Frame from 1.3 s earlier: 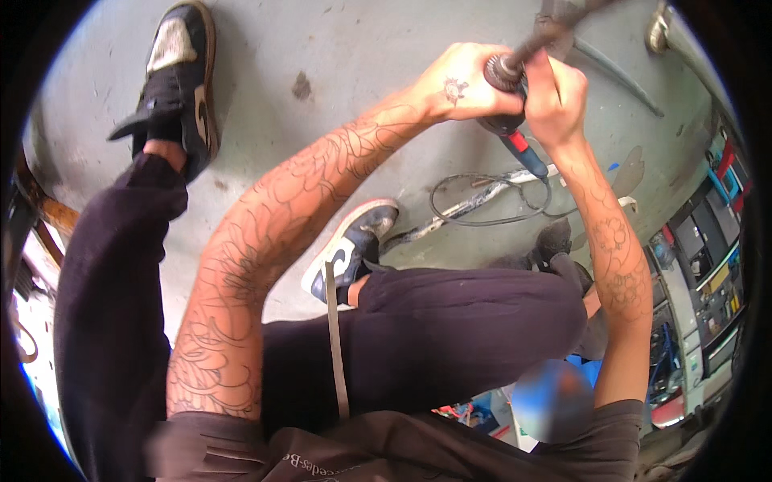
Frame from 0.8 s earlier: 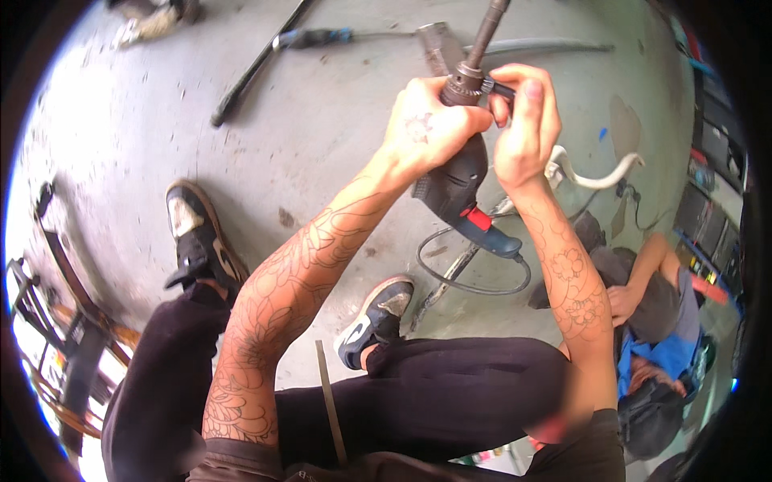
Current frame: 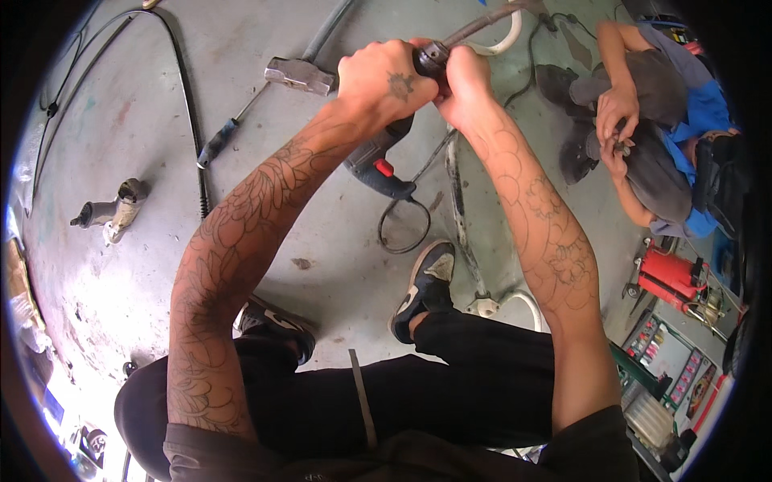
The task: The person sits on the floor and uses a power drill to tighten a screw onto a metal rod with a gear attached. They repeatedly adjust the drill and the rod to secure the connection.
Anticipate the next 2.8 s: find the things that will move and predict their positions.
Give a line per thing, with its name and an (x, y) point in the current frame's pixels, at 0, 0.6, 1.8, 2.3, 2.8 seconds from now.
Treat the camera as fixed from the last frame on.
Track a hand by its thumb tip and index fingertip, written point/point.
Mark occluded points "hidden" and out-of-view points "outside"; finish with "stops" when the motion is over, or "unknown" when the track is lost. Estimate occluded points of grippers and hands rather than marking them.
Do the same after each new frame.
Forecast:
corded power drill with long bit: (392, 123) (391, 108) (314, 114) (303, 109) (276, 145)
small black chuck key: hidden hidden hidden (392, 21) (364, 140)
left hand: (426, 87)/(409, 78) (411, 90)/(399, 75) (366, 69)/(357, 42) (334, 61)/(317, 49) (291, 114)/(285, 107)
right hand: (441, 50)/(415, 43) (421, 64)/(434, 74) outside/(354, 3) (397, 13)/(376, 8) (359, 126)/(366, 111)

